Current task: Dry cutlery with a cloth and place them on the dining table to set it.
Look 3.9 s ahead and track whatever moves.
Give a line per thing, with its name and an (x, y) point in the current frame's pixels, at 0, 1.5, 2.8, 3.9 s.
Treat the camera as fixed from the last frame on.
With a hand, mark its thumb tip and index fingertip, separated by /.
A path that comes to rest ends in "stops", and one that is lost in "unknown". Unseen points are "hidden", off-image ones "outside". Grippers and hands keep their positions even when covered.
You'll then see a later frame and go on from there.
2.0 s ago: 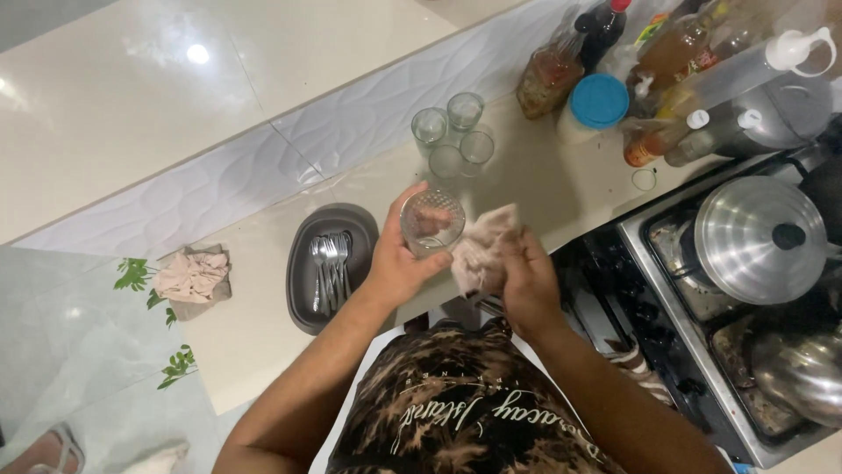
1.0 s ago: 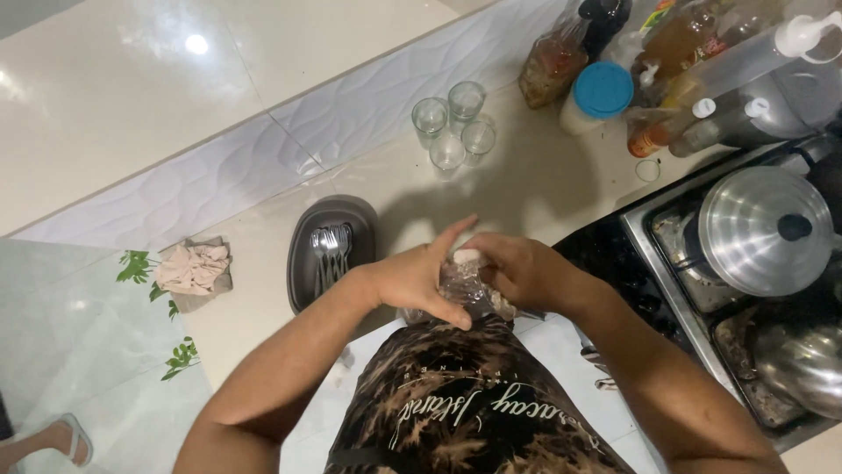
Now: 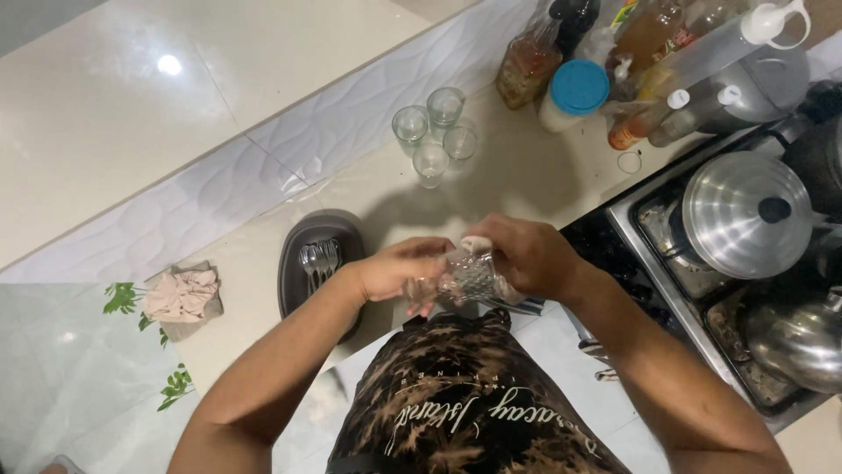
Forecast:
clear textured drinking glass: (457, 278) (461, 225) (440, 223) (437, 226)
pale pink drying cloth: (482, 261) (490, 183) (479, 283) (444, 197)
left hand: (442, 258)/(461, 250) (474, 232)/(471, 181) (464, 237)/(432, 181) (431, 208)/(452, 198)
right hand: (495, 249)/(465, 238) (491, 202)/(486, 173) (486, 247)/(460, 258) (456, 212)/(458, 162)

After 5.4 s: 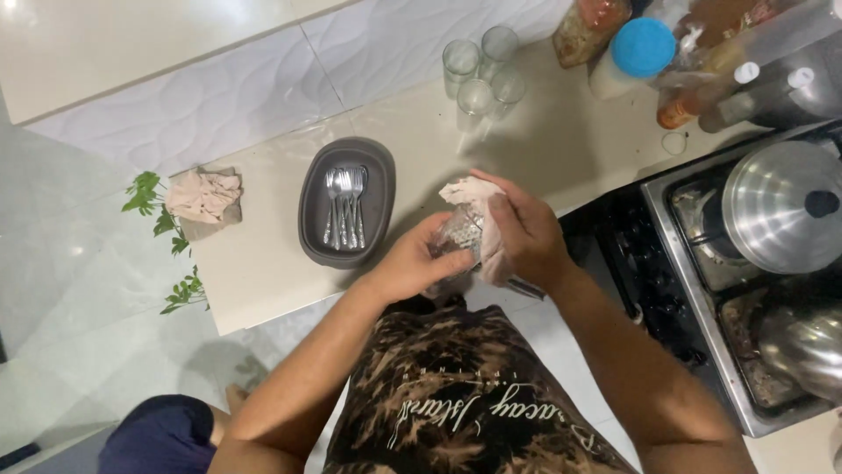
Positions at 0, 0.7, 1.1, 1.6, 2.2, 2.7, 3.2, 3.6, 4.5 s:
clear textured drinking glass: (459, 240) (419, 283) (340, 301) (304, 346) (287, 325) (211, 303) (175, 296) (172, 286) (239, 297)
pale pink drying cloth: (483, 221) (266, 337) outside outside outside (341, 257) (52, 279) (52, 279) hidden
left hand: (475, 256)/(467, 218) (425, 322)/(416, 259) (329, 349)/(340, 268) (305, 356)/(335, 335) (274, 369)/(304, 284) (219, 344)/(222, 280) (197, 331)/(191, 274) (191, 320)/(185, 264) (269, 333)/(228, 271)
right hand: (493, 204)/(474, 180) (414, 224)/(413, 245) (353, 305)/(347, 280) (303, 327)/(297, 306) (328, 338)/(340, 305) (424, 240)/(449, 233) (295, 287)/(280, 283) (297, 293)/(295, 286) (231, 335)/(236, 260)

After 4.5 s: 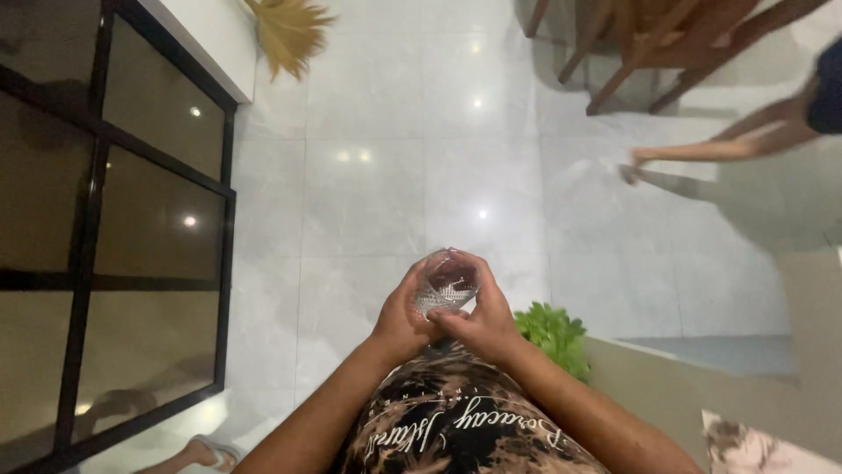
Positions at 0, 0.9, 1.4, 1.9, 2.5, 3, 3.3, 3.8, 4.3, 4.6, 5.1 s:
clear textured drinking glass: (446, 283) (492, 151) (484, 72) (495, 67) (501, 108) (504, 114) (520, 112) (517, 131) (514, 160) (529, 176) (529, 176)
left hand: (464, 326)/(441, 257) (478, 195)/(459, 157) (468, 102)/(458, 69) (471, 73)/(469, 60) (480, 126)/(483, 97) (458, 129)/(461, 111) (440, 125)/(441, 118) (424, 119)/(427, 115) (427, 116)/(431, 113) (433, 119)/(440, 116) (452, 153)/(459, 155)
right hand: (429, 315)/(452, 250) (475, 165)/(504, 112) (462, 66)/(498, 28) (472, 58)/(512, 20) (478, 95)/(519, 68) (483, 105)/(518, 80) (503, 102)/(534, 84) (501, 119)/(530, 109) (497, 144)/(534, 145) (495, 145)/(498, 147) (472, 221)/(466, 205)

